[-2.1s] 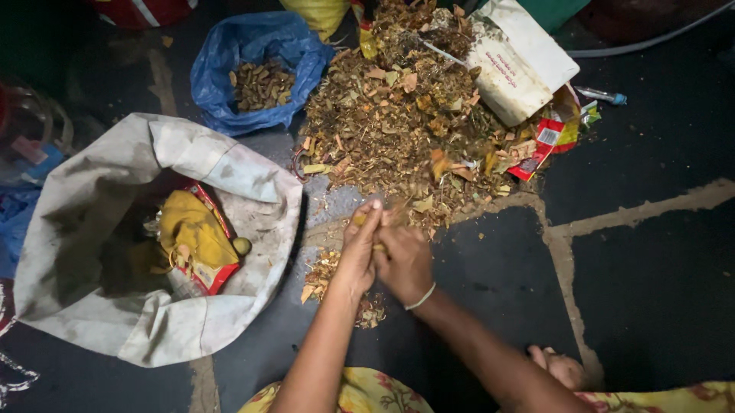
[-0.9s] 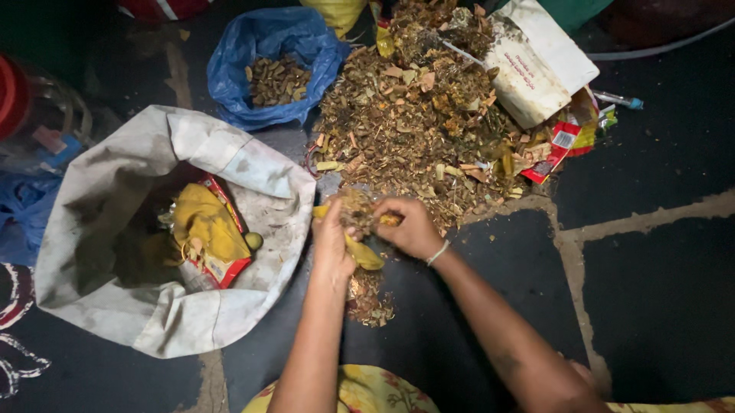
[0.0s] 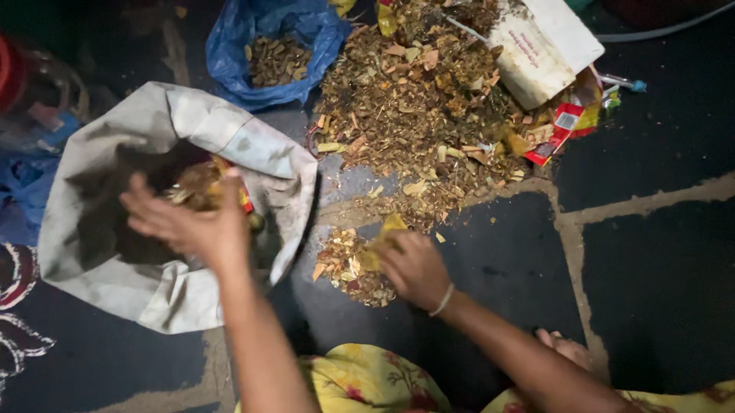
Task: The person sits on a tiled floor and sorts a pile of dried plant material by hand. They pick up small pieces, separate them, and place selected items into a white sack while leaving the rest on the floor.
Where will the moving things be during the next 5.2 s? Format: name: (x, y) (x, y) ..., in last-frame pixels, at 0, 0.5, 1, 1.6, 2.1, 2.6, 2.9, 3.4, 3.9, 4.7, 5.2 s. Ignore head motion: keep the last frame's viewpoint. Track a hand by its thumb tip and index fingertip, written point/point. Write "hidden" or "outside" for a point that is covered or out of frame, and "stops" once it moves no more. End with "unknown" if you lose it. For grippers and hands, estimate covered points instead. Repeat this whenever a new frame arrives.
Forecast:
yellow leaf-like scrap: (382, 241) (361, 203) (159, 189) (192, 184) stops
tangled brown fibre clump: (200, 184) (188, 211) stops
left hand: (233, 175)/(141, 178) (373, 215)/(371, 184) (228, 165)/(123, 183) (258, 166)/(227, 156) (377, 192)/(381, 182) (391, 224)/(391, 214) (396, 243)/(391, 231) (400, 269)/(398, 242) (413, 257)/(401, 241) (418, 233)/(408, 204) (411, 222)/(408, 204)
right hand: (378, 262)/(374, 241) (377, 215)/(374, 207) (382, 245)/(371, 225) (428, 192)/(429, 160) (463, 210)/(461, 194) (417, 278)/(430, 222) (423, 283)/(430, 224) (420, 257)/(420, 232) (420, 247)/(425, 229) (438, 259)/(437, 220) (432, 269)/(440, 230)

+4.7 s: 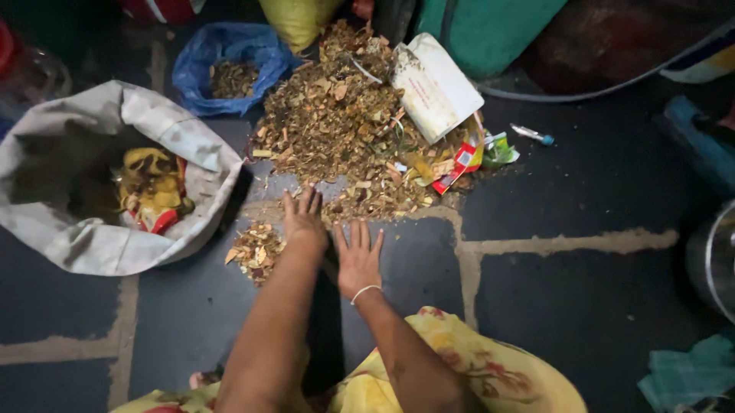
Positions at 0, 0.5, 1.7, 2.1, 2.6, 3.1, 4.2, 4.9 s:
left hand: (324, 232)/(323, 207) (316, 219)/(321, 206) (290, 195)/(284, 167) (314, 216)/(315, 204) (309, 216)/(307, 211) (304, 216)/(319, 203) (323, 233)/(331, 217) (338, 229)/(335, 223)
right hand: (337, 257)/(339, 221) (324, 261)/(335, 227) (358, 212)/(355, 184) (387, 222)/(385, 211) (370, 207)/(365, 182) (355, 220)/(350, 204) (372, 225)/(378, 222) (364, 230)/(368, 228)

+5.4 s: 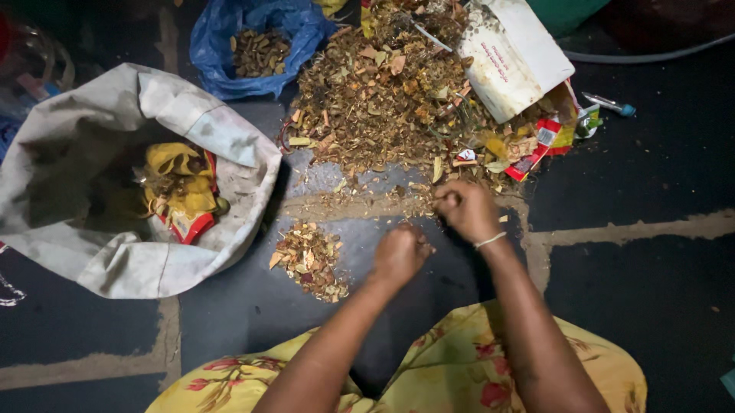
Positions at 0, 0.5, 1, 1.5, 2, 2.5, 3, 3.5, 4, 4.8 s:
handful of small brown dried pods: hidden hidden hidden hidden (342, 202) (318, 240) (295, 196) (342, 203) (299, 181) (300, 178)
left hand: (428, 247)/(421, 243) (428, 241)/(418, 239) (369, 179)/(372, 187) (366, 204)/(362, 200) (342, 179)/(344, 174) (297, 216)/(321, 214) (271, 167)/(288, 180) (327, 180)/(341, 184) (282, 161)/(293, 160) (283, 158)/(294, 156)
right hand: (436, 204)/(437, 197) (440, 200)/(444, 201) (422, 208)/(424, 199) (404, 206)/(416, 195) (422, 191)/(421, 183) (371, 212)/(366, 201) (338, 247)/(339, 240) (382, 224)/(382, 202) (425, 199)/(428, 173) (411, 198)/(411, 194)

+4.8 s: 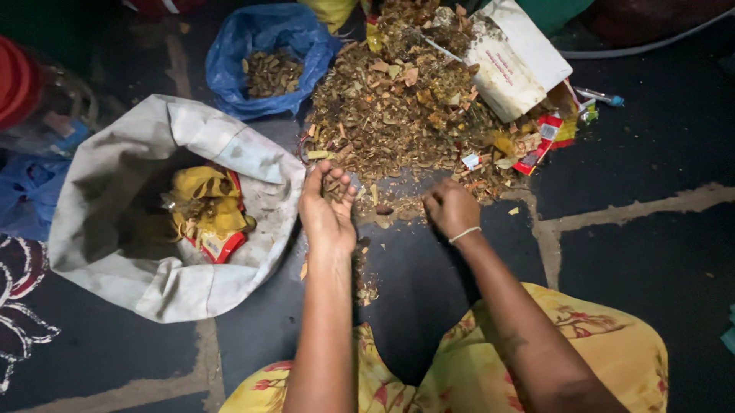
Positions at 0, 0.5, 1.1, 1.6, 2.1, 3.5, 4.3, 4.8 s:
handful of small brown dried pods: (334, 187) (336, 186) (334, 190) (336, 188) (340, 187) (304, 189) (307, 187) (311, 188)
left hand: (316, 169)/(326, 167) (320, 169)/(329, 164) (318, 170)/(328, 166) (321, 170)/(331, 166) (323, 169)/(334, 164) (273, 169)/(291, 150) (276, 170)/(302, 157) (279, 171)/(308, 159)
right hand: (429, 197)/(429, 193) (403, 218)/(405, 215) (389, 203)/(392, 200) (383, 224)/(385, 224) (396, 179)/(401, 176) (354, 242)/(371, 192) (396, 220)/(393, 211) (390, 220)/(390, 210)

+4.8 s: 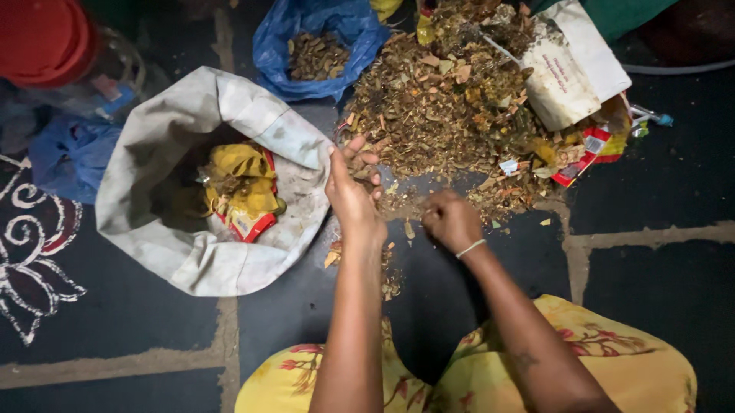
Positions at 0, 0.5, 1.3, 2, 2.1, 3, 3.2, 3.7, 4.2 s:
handful of small brown dried pods: (361, 170) (363, 170) (361, 169) (362, 172) (363, 171) (369, 175) (370, 173) (376, 179) (405, 198)
left hand: (332, 149)/(360, 141) (333, 148)/(362, 140) (335, 150)/(363, 143) (336, 152)/(363, 144) (337, 153)/(364, 146) (346, 157)/(371, 149) (348, 157)/(371, 148) (353, 161)/(377, 153) (385, 170)/(406, 178)
right hand: (425, 213)/(426, 204) (436, 223)/(436, 216) (429, 225)/(430, 223) (416, 201)/(419, 204) (440, 190)/(439, 194) (464, 176)/(463, 175) (473, 176)/(471, 173) (463, 175)/(466, 174) (477, 177)/(474, 171)

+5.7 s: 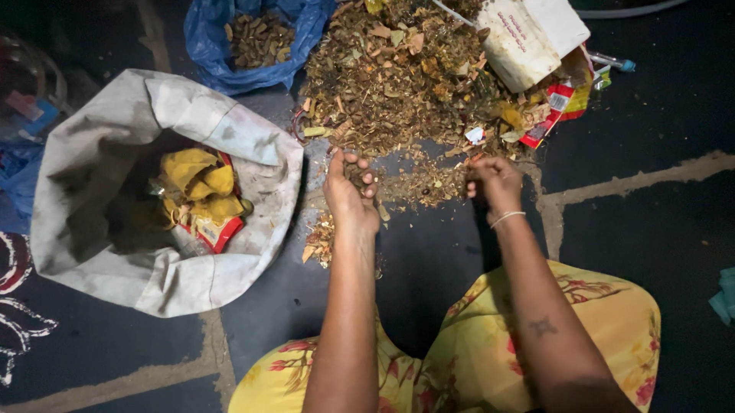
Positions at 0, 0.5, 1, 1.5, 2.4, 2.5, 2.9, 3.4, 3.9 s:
right hand: (474, 165)/(475, 166) (453, 176)/(459, 176) (450, 180)/(451, 180) (458, 186)/(460, 186) (456, 186)/(461, 183) (459, 186)/(459, 185) (469, 181)/(477, 176) (472, 182)/(477, 178) (472, 192)/(481, 190)

